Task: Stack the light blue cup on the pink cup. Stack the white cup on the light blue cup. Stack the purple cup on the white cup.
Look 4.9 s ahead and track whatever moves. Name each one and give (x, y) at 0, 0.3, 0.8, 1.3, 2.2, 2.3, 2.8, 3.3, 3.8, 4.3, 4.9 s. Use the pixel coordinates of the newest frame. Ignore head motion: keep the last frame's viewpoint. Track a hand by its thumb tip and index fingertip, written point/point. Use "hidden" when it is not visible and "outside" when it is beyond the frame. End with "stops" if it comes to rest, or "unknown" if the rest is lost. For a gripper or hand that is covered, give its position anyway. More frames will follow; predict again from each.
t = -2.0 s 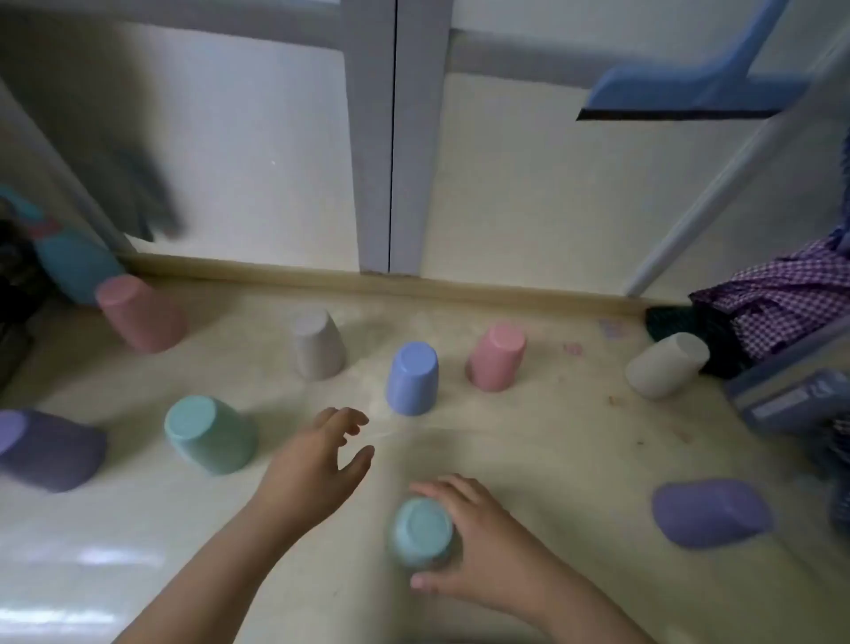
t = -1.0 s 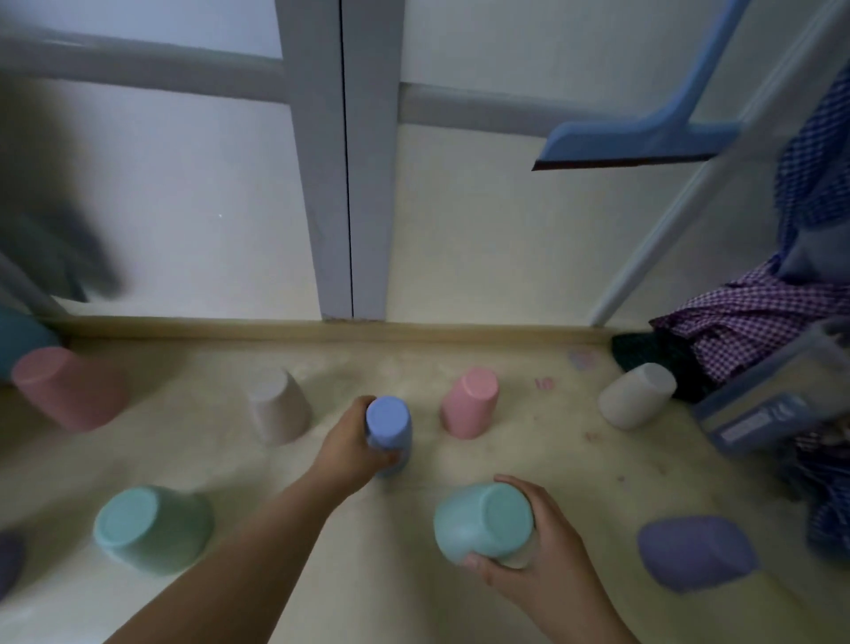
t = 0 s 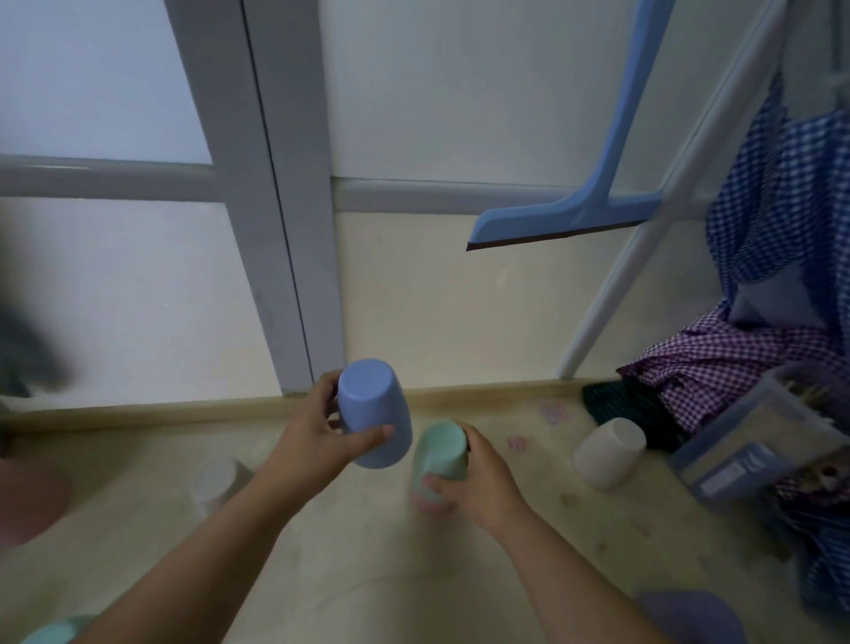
light green cup: (438, 462) (437, 482) stops
light blue cup: (375, 413) (449, 405) (441, 457) stops
white cup: (610, 453) (610, 453) (610, 453) (610, 453) (612, 450) (612, 449) (529, 305) (467, 383) (457, 415) (446, 444) (446, 444)
purple cup: (693, 620) (693, 620) (693, 620) (693, 620) (702, 512) (704, 513) (635, 428) (577, 419) (579, 431) (464, 386) (455, 410)
left hand: (393, 433)/(367, 373) (464, 427)/(448, 369) (476, 441)/(449, 371) (610, 536)/(600, 476) (633, 469)/(613, 425) (633, 469)/(614, 424) (560, 323)/(529, 253) (492, 402)/(463, 336) (480, 441)/(454, 369) (371, 430)/(359, 392) (179, 501)/(164, 470)
right hand: (417, 488)/(444, 429) (467, 505)/(506, 435) (532, 530)/(569, 467) (677, 630)/(732, 574) (676, 510)/(722, 488) (679, 510)/(724, 489) (617, 430)/(666, 393) (558, 427)/(607, 376) (565, 439)/(609, 386) (446, 394)/(477, 340) (295, 426)/(313, 347)

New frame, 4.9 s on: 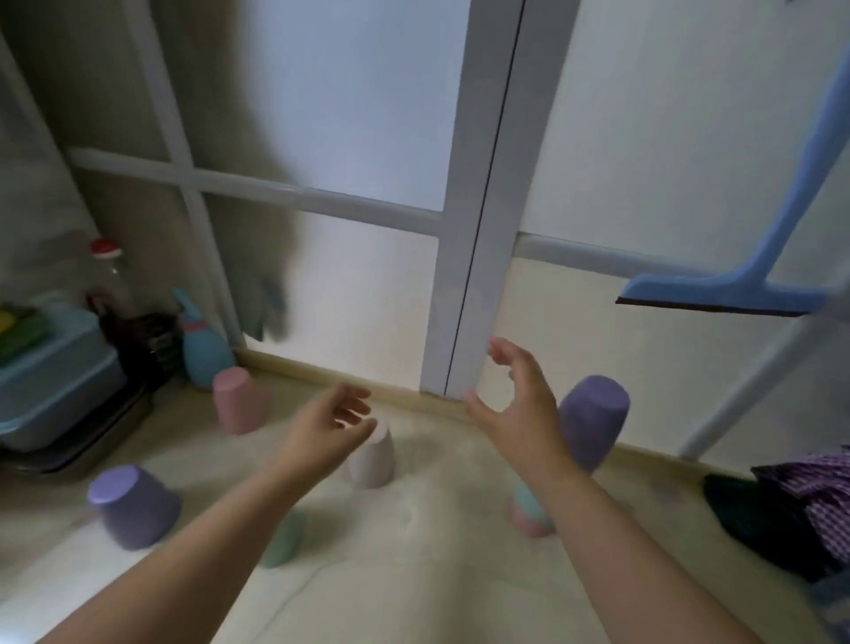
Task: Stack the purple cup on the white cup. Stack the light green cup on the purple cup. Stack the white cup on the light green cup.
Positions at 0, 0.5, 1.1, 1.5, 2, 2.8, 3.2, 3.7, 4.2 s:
light green cup: (282, 538) (282, 538) (279, 488) (464, 329) (603, 385) (578, 426) stops
white cup: (371, 454) (359, 449) (358, 416) (570, 303) (769, 368) (622, 368) (612, 389) stops
left hand: (374, 422)/(372, 399) (251, 496)/(239, 462) (296, 497)/(277, 450) (482, 328)/(472, 281) (640, 391)/(629, 341) (480, 373)/(487, 355) (376, 381)/(373, 356) (27, 514)/(14, 492) (88, 456)/(87, 432)
right hand: (461, 394)/(485, 344) (346, 453)/(376, 406) (344, 428)/(369, 386) (550, 306)/(599, 263) (745, 357)/(827, 315) (602, 361)/(648, 320) (456, 355)/(477, 297) (212, 437)/(220, 384) (208, 402)/(226, 370)

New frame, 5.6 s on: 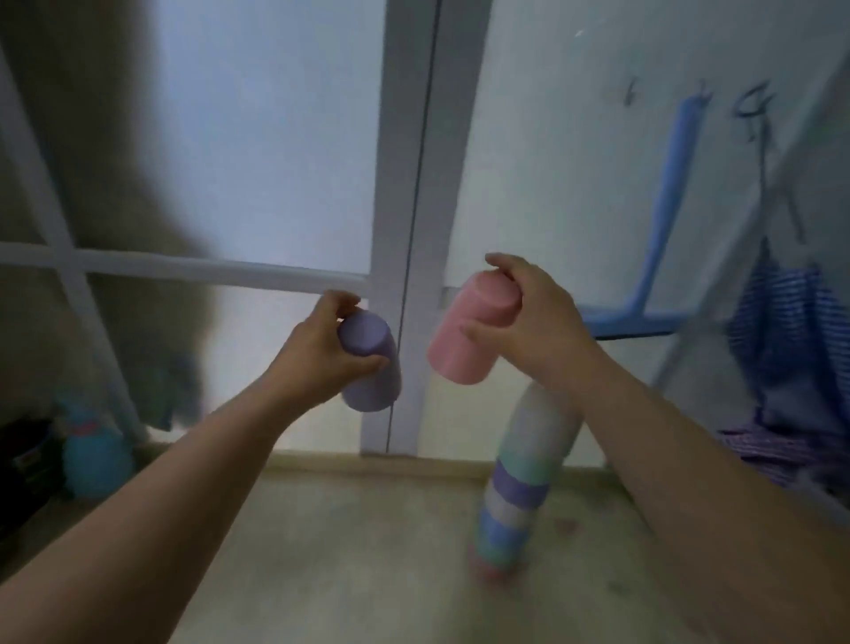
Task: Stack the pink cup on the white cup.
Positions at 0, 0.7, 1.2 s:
pink cup: (474, 327) (585, 376) (590, 387)
purple cup: (368, 361) (512, 321) (617, 280)
left hand: (387, 361)/(365, 299) (545, 299)/(523, 242) (659, 250)/(623, 192)
right hand: (460, 325)/(482, 255) (570, 364)/(582, 312) (635, 335)/(669, 271)

